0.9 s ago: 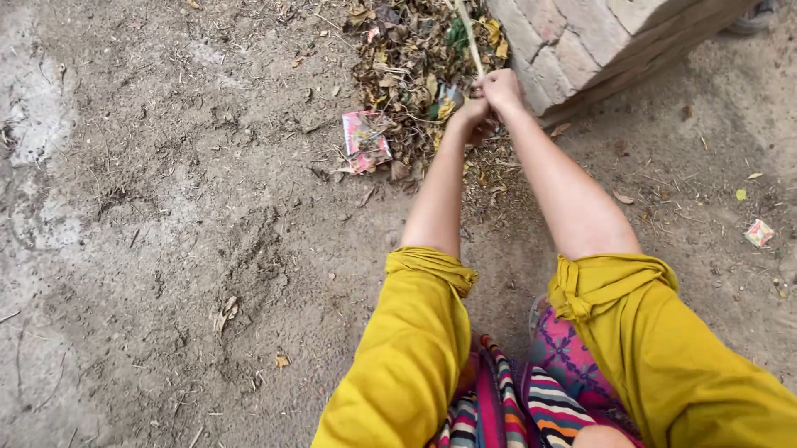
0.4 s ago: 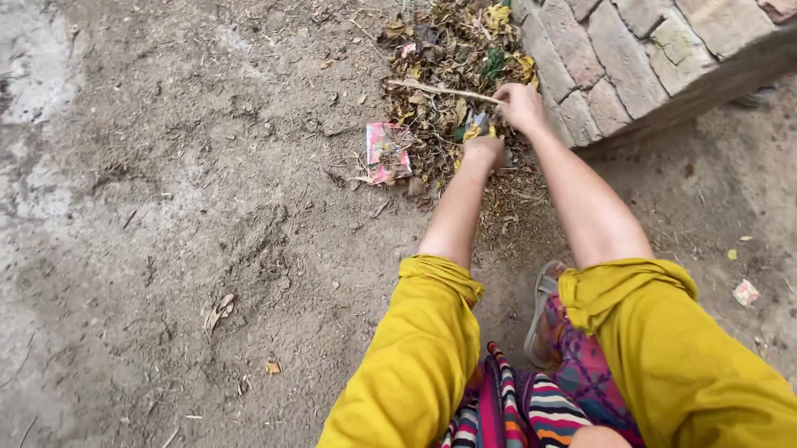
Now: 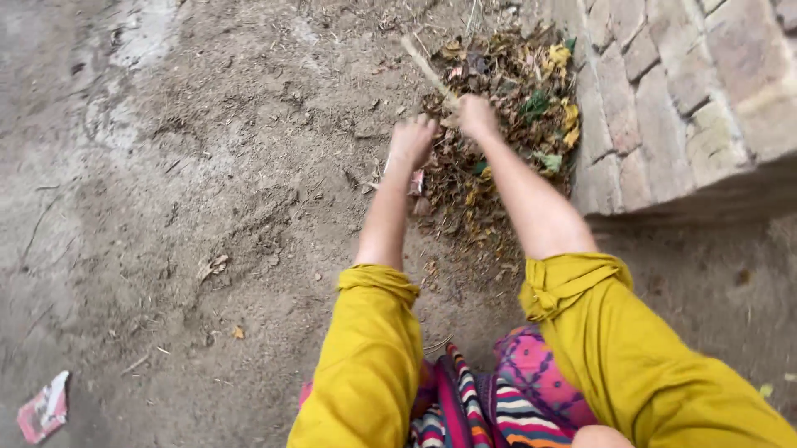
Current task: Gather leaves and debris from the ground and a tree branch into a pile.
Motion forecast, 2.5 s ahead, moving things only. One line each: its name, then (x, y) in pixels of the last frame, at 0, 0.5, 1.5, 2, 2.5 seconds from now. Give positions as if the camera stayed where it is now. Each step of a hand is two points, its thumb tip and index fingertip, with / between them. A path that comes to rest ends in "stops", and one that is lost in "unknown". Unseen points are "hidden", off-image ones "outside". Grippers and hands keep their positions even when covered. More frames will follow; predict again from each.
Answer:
thin wooden stick: (431, 73) (394, 159) (431, 57) (395, 207) (446, 92)
pink plastic wrapper: (417, 182) (368, 114) (316, 76) stops
pile of dry leaves and debris: (504, 118) (504, 118) (442, 101) (455, 92) (441, 82)
left hand: (418, 136)/(427, 121) (369, 105)/(364, 104) (370, 60)/(358, 66) (348, 52)/(345, 52) (367, 62)/(357, 57)
right hand: (456, 112)/(457, 110) (417, 161)/(420, 159) (453, 108)/(453, 110) (440, 203)/(445, 200) (475, 118)/(477, 106)

